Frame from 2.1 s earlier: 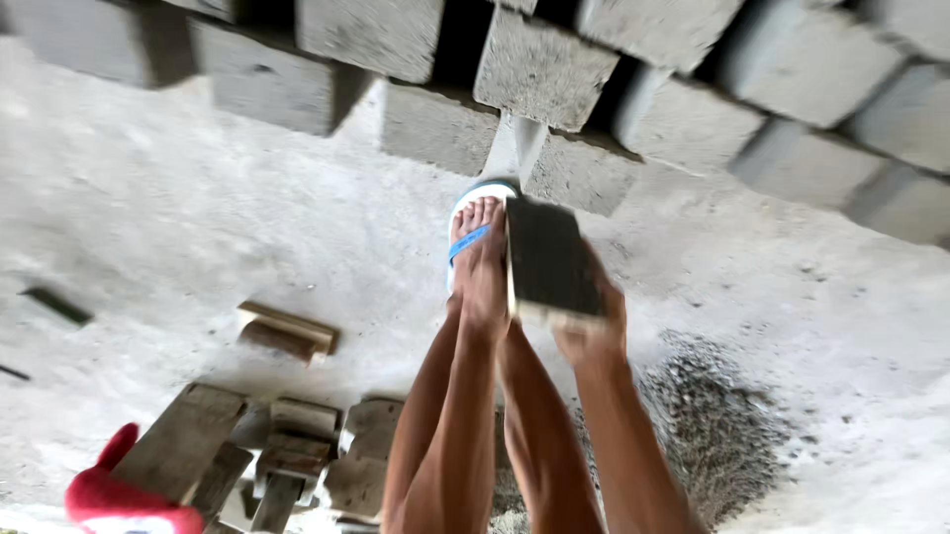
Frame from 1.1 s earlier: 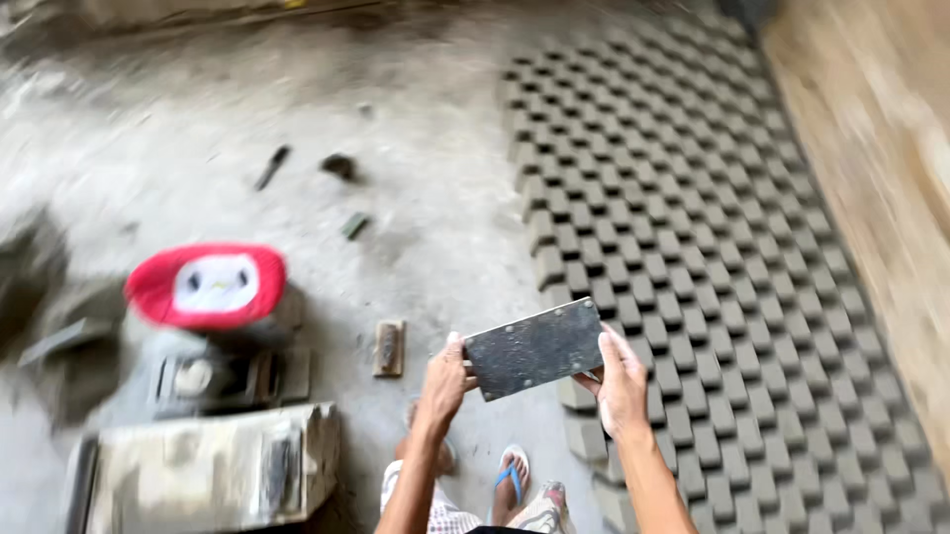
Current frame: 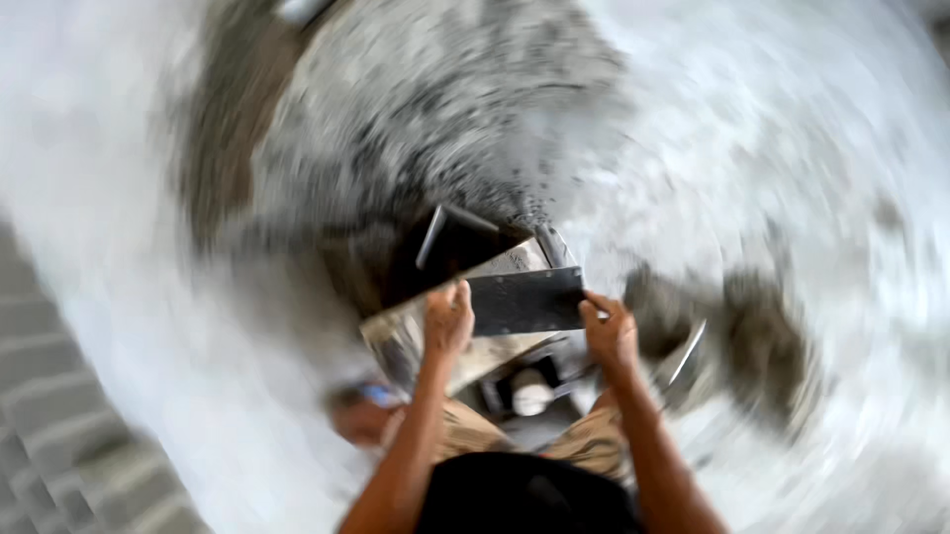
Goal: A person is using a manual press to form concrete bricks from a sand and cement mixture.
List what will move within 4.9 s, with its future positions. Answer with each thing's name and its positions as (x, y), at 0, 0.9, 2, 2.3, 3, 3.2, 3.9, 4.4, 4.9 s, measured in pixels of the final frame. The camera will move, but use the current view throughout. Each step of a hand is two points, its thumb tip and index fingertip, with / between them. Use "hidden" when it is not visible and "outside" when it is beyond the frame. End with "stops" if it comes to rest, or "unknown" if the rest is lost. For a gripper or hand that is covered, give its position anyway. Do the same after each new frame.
dark rectangular base plate: (522, 301) (492, 317) (496, 328) (496, 328) (496, 328) (496, 328) hidden hidden hidden
steel brick mold with handles: (527, 386) (527, 386) (527, 386) (528, 386) (514, 344) (496, 316) stops
flat metal scraper: (430, 237) (430, 237) (430, 237) (430, 237) (430, 237) (430, 237) (430, 237) (396, 169) (390, 123)
flat metal scraper: (472, 220) (472, 220) (472, 220) (472, 220) (472, 220) (472, 220) (472, 220) (480, 163) (442, 103)
left hand: (458, 278)/(459, 289) (468, 332)/(449, 326) (475, 404)/(469, 395) (464, 396)/(458, 396) (432, 372)/(445, 375) (417, 348)/(427, 348) (417, 255)/(402, 252) (391, 186)/(388, 185) (391, 143)/(384, 143)
right hand: (581, 303)/(584, 291) (522, 309)/(526, 298) (568, 358)/(568, 348) (573, 350)/(573, 347) (574, 302)/(566, 309) (554, 281)/(547, 287) (492, 223)/(488, 220) (480, 156)/(479, 153) (452, 128)/(456, 123)

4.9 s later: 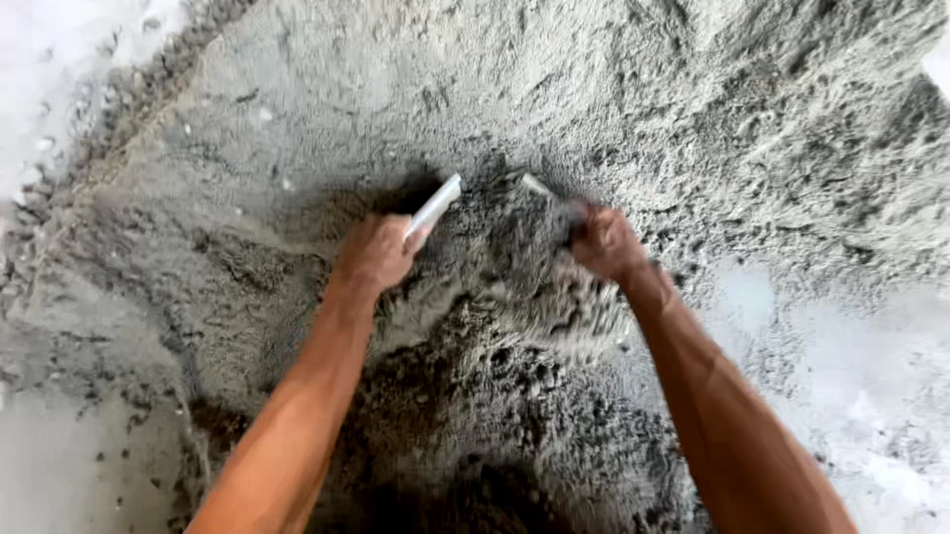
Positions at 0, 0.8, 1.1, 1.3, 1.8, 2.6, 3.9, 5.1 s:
flat metal scraper: (432, 208) (362, 283) (380, 365) (336, 446) (359, 492) outside outside outside
flat metal scraper: (549, 197) (567, 266) (477, 328) (514, 397) (544, 449) outside outside hidden
left hand: (415, 249)/(405, 245) (362, 288)/(360, 284) (365, 411)/(369, 399) (326, 505)/(320, 512) outside outside outside outside
right hand: (557, 251)/(568, 244) (570, 275)/(569, 250) (518, 350)/(521, 326) (563, 422)/(574, 403) (540, 487)/(558, 457) outside outside unknown

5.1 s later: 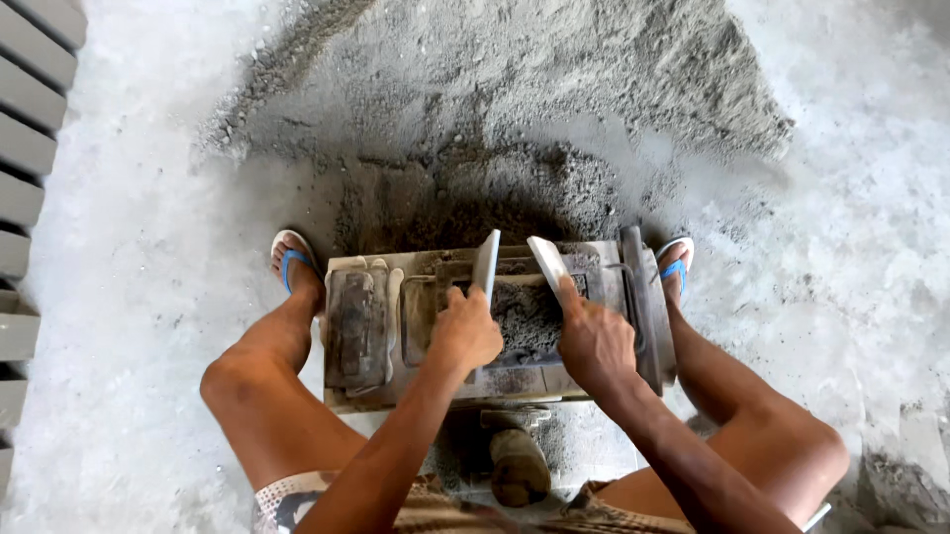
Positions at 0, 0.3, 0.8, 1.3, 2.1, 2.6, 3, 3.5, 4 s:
flat metal scraper: (485, 271) (526, 267) (464, 238) (461, 250) (387, 290) (500, 201) (484, 204) stops
flat metal scraper: (551, 271) (550, 397) (585, 247) (594, 251) (652, 323) (530, 187) (547, 200) stops
wooden tamping block: hidden hidden hidden hidden (323, 375) (323, 375) (323, 375) (289, 441) (267, 483)
left hand: (488, 321)/(472, 294) (494, 277)/(510, 261) (460, 284)/(458, 266) (478, 307)/(458, 283) (394, 322)/(383, 327) (486, 225)/(481, 219) (421, 260)/(432, 275) (250, 262)/(257, 264) (263, 456)/(241, 448)
right hand: (590, 314)/(567, 270) (595, 345)/(571, 345) (569, 311)/(552, 307) (610, 312)/(602, 286) (662, 338)/(671, 358) (544, 210)/(538, 189) (621, 263)/(621, 259) (408, 196)/(409, 204) (216, 453)/(205, 443)

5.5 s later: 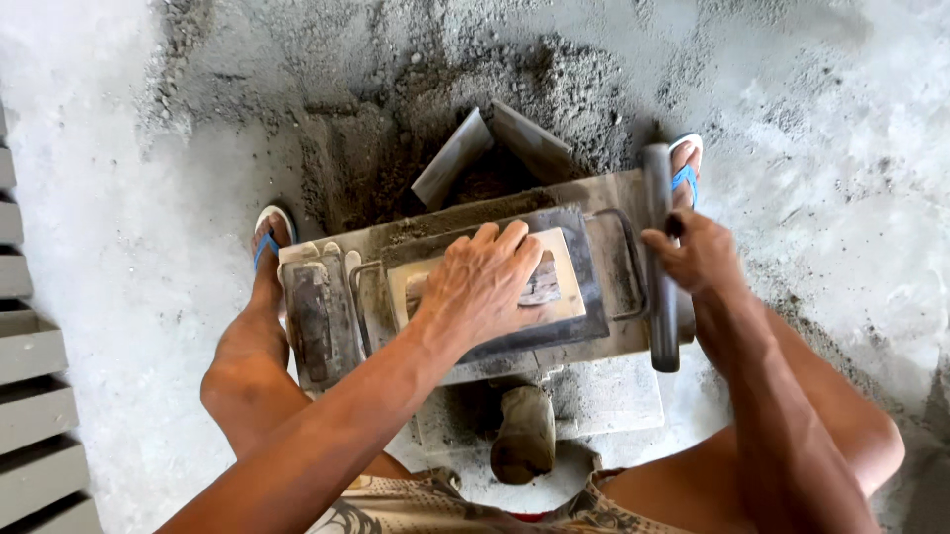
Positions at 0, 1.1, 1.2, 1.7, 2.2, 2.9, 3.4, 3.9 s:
wooden tamping block: (497, 285) (485, 267) (488, 288) (491, 286) (491, 275) (506, 280) (493, 274) (151, 430)
metal pipe: (661, 257) (520, 378) (544, 434) (534, 381) (542, 389) (631, 267) (607, 265) (607, 265)
left hand: (546, 309)/(519, 261) (450, 340)/(428, 251) (446, 338)/(425, 251) (454, 340)/(430, 261) (455, 330)/(429, 253) (524, 315)/(508, 264) (512, 318)/(501, 271) (204, 442)/(148, 414)
right hand: (635, 235)/(665, 236) (534, 295)/(522, 347) (507, 299)/(515, 366) (502, 343)/(507, 368) (515, 309)/(532, 342) (624, 266)/(634, 271) (568, 312)/(526, 257) (175, 440)/(117, 416)

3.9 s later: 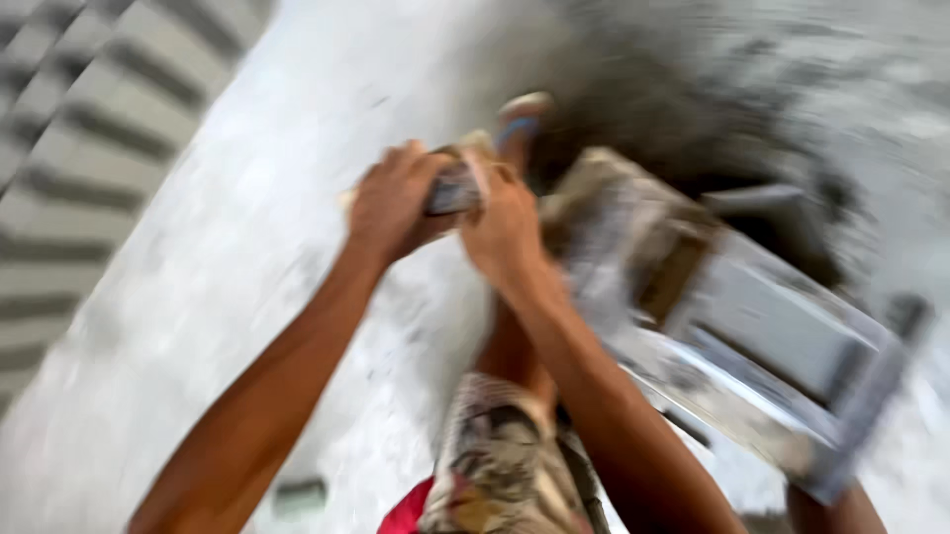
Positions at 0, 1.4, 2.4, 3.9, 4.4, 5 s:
wide metal smoothing scraper: outside outside outside outside (932, 486) (815, 367)
left hand: (457, 232)/(452, 173) (900, 379)/(888, 305) outside outside (761, 314)/(776, 279) (742, 277)/(764, 243)
right hand: (477, 215)/(467, 157) outside outside outside (848, 451)/(866, 460) (791, 351)/(853, 346)

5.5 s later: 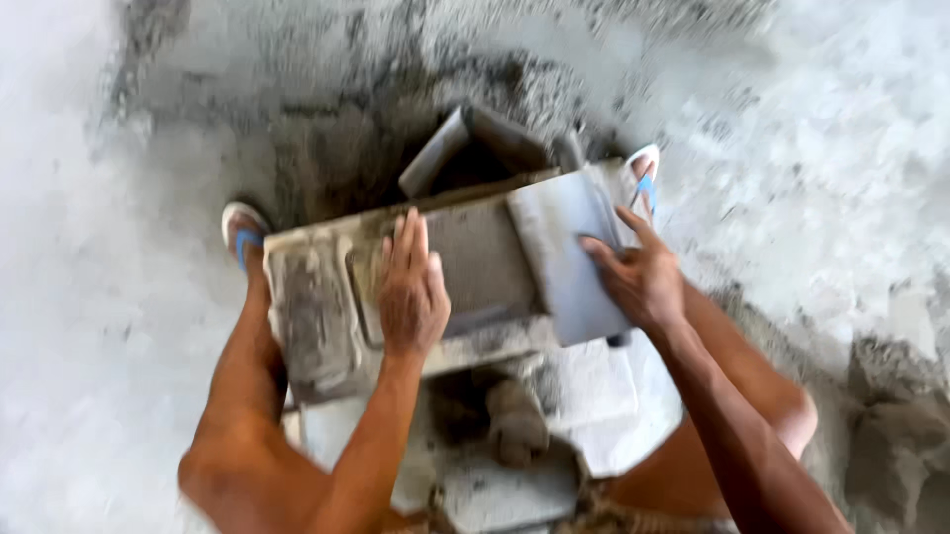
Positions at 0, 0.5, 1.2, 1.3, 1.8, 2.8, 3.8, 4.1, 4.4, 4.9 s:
wide metal smoothing scraper: (572, 257) (509, 209) (499, 281) (529, 271) (547, 160) (410, 282) (839, 418) (916, 426) hidden hidden
left hand: (433, 261)/(423, 221) (428, 257)/(420, 219) (403, 270)/(397, 229) (416, 263)/(408, 224) (426, 259)/(417, 221) (375, 253)/(384, 210) (908, 411)/(898, 393) (789, 291)/(803, 262) (415, 256)/(415, 240) (315, 299)/(274, 311)
right hand: (587, 249)/(625, 222) (530, 193)/(543, 166) (505, 273)/(553, 238) (535, 263)/(587, 223) (549, 183)/(584, 168) (441, 288)/(448, 268) (811, 436)/(831, 407) (832, 308)/(831, 299) (498, 295)/(491, 273) (524, 279)/(517, 257)

